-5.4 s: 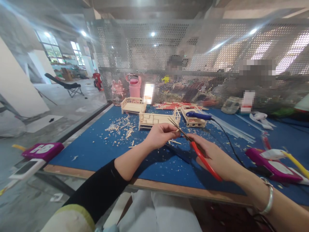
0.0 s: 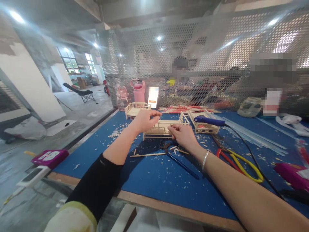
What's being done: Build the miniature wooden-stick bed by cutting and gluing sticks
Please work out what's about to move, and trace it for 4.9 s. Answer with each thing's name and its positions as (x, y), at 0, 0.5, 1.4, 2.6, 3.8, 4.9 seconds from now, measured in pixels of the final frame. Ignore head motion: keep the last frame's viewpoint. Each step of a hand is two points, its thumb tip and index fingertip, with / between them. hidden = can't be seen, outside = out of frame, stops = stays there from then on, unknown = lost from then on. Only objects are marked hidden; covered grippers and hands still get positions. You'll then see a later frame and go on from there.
short wooden stick piece: hidden hidden hidden hidden (186, 143) (171, 131)
left hand: (159, 119)/(163, 117) (170, 124)/(178, 119) (171, 122)/(178, 114) (171, 122)/(176, 115) (187, 145)/(187, 149) (177, 131)/(174, 134)
right hand: (169, 127)/(171, 136) (171, 128)/(170, 134) (178, 127)/(178, 133) (171, 129)/(168, 131) (229, 161)/(227, 151) (228, 161)/(230, 158)

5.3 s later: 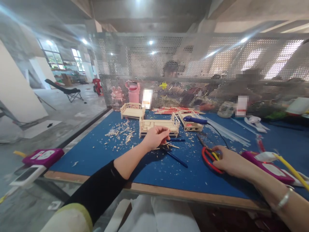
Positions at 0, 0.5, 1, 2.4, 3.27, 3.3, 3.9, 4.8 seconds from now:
scissors with red and yellow handles: (208, 152) (196, 153) (194, 156) (209, 157) (217, 154) stops
blue-handled cutting pliers: (171, 149) (171, 149) (171, 149) (171, 149) (196, 124) (196, 124) (203, 129) (186, 143)
short wooden stick piece: (168, 130) (172, 133) (176, 140) (164, 128) (181, 137) (181, 137) (185, 139) (177, 134)
left hand: (171, 131)/(169, 133) (177, 134)/(174, 138) (180, 143)/(179, 147) (166, 128)/(166, 131) (183, 139)/(179, 144) (183, 139)/(179, 144) (186, 140)/(185, 144) (178, 136)/(178, 140)
right hand: (215, 161)/(210, 150) (197, 168)/(186, 151) (193, 160)/(191, 156) (202, 155)/(214, 162) (204, 136)/(204, 150) (202, 138)/(203, 149) (200, 155)/(185, 133) (198, 161)/(184, 140)

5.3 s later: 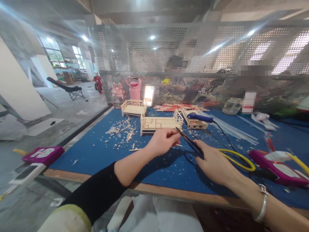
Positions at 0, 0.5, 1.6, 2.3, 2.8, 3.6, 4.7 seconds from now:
short wooden stick piece: (179, 133) (179, 133) (181, 134) (172, 128) (178, 131) hidden hidden
left hand: (181, 135)/(180, 141) (181, 136)/(181, 143) (182, 137)/(181, 146) (173, 128)/(174, 134) (178, 133)/(171, 120) (162, 115)/(164, 112) (167, 119)/(172, 111)
right hand: (198, 156)/(188, 145) (197, 154)/(188, 153) (202, 147)/(195, 139) (206, 143)/(204, 138) (183, 131)/(180, 136) (165, 123)/(163, 124) (171, 126)/(166, 122)

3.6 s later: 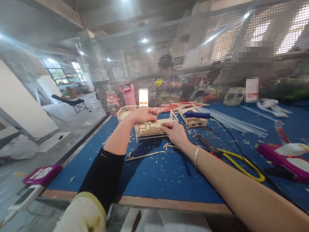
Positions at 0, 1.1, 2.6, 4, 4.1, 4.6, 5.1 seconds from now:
blue-handled cutting pliers: (185, 161) (185, 161) (185, 161) (182, 153) (182, 152) (180, 162) (185, 156)
miniature wooden-stick bed: (155, 128) (155, 128) (155, 128) (159, 128) (159, 127) (165, 108) (152, 104)
left hand: (156, 120)/(159, 116) (162, 123)/(167, 113) (162, 124)/(167, 114) (163, 123)/(168, 113) (162, 121)/(167, 111) (164, 99)/(165, 93) (154, 94)/(154, 87)
right hand: (161, 127)/(160, 127) (168, 129)/(164, 125) (208, 149)/(207, 144) (179, 142)/(184, 147) (175, 142)/(179, 148) (163, 164)/(159, 154) (201, 161)/(191, 155)

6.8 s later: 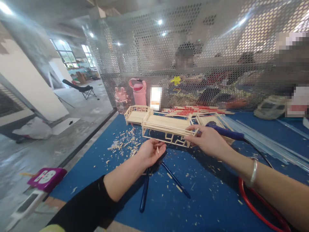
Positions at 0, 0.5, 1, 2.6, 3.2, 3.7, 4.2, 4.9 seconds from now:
blue-handled cutting pliers: (157, 175) (157, 175) (157, 175) (159, 172) (218, 161) (216, 158) (213, 154) (213, 154)
blue hot glue gun: (225, 131) (225, 131) (225, 131) hidden hidden (227, 169) (256, 173) (199, 156)
miniature wooden-stick bed: (168, 129) (173, 137) (171, 135) (175, 132) (175, 132) (176, 131) (175, 135) (176, 135)
left hand: (159, 142)/(158, 139) (104, 176)/(103, 173) (120, 168)/(122, 166) (149, 176)/(142, 187) (220, 172)/(201, 177) (158, 145)/(152, 144) (154, 148)/(151, 149) (147, 144)/(149, 141)
right hand: (184, 137)/(184, 133) (187, 145)/(190, 142) (189, 144)/(189, 135) unknown

